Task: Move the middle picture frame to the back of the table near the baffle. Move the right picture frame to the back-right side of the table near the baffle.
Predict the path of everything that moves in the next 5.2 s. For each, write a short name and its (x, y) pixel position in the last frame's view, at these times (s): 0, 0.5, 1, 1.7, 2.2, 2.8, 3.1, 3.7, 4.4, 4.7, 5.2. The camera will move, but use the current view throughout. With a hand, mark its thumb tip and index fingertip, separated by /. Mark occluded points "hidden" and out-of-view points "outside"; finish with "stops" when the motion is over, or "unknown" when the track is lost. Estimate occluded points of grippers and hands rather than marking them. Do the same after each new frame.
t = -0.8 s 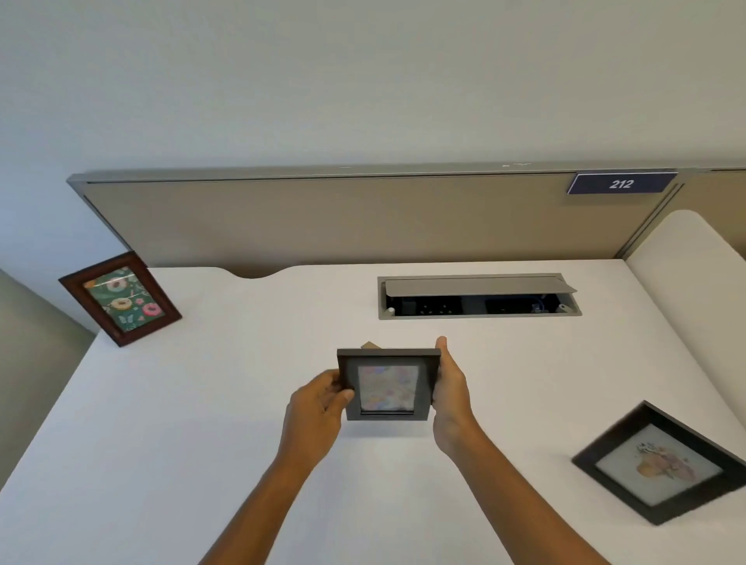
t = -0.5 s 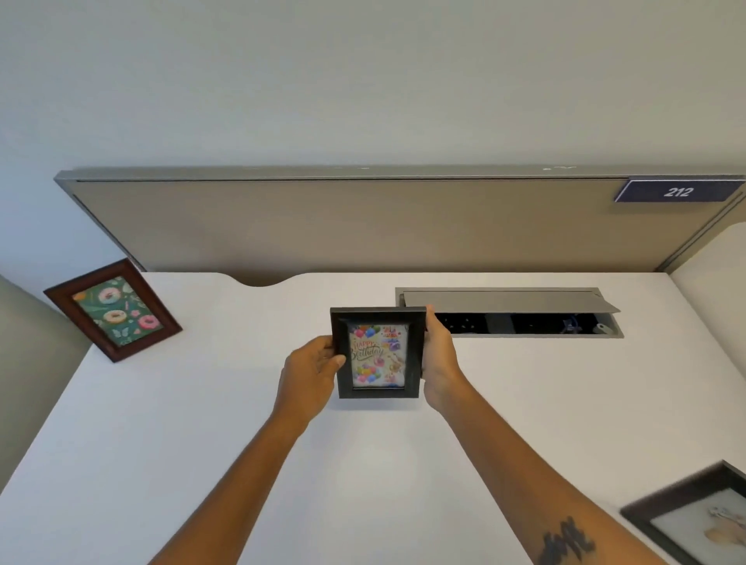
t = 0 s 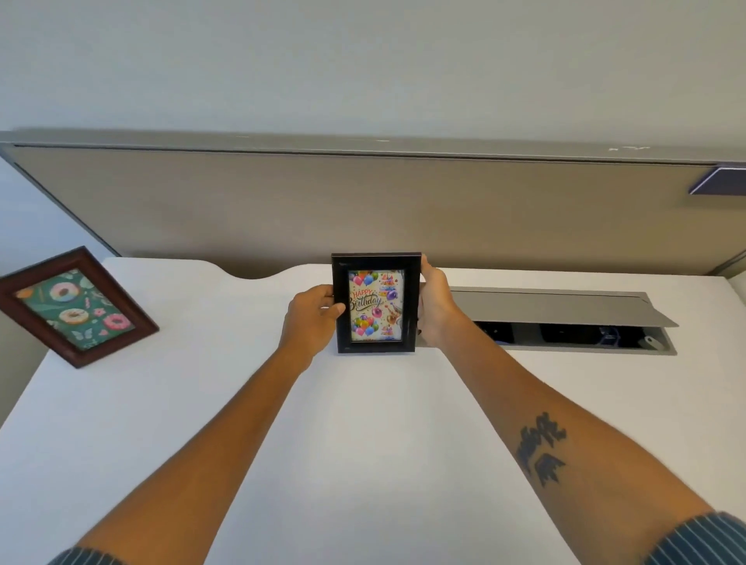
left hand: (340, 301)/(336, 294) (340, 291)/(335, 282) (344, 309)/(325, 285) (457, 528)/(410, 447) outside outside outside outside outside outside outside
right hand: (419, 258)/(386, 280) (410, 254)/(385, 270) (436, 265)/(416, 279) (493, 519)/(514, 458) outside outside outside outside outside outside outside

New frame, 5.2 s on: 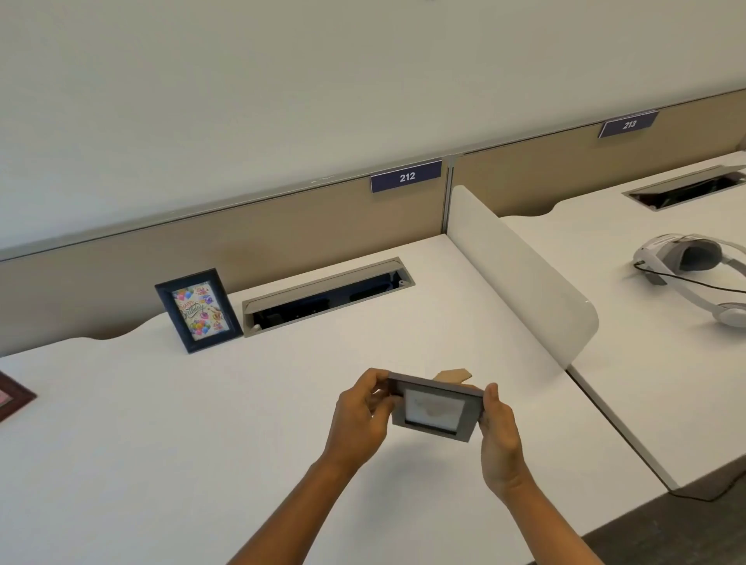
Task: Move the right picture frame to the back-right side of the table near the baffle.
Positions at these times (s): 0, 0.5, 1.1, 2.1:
black frame with flower pot picture: (435, 408) (440, 393) (445, 311) (440, 248)
left hand: (390, 396)/(396, 381) (404, 373)/(403, 355) (417, 293)/(415, 281) (415, 250)/(416, 230)
right hand: (484, 378)/(442, 383) (485, 342)/(448, 362) (481, 268)/(458, 278) (467, 216)/(452, 228)

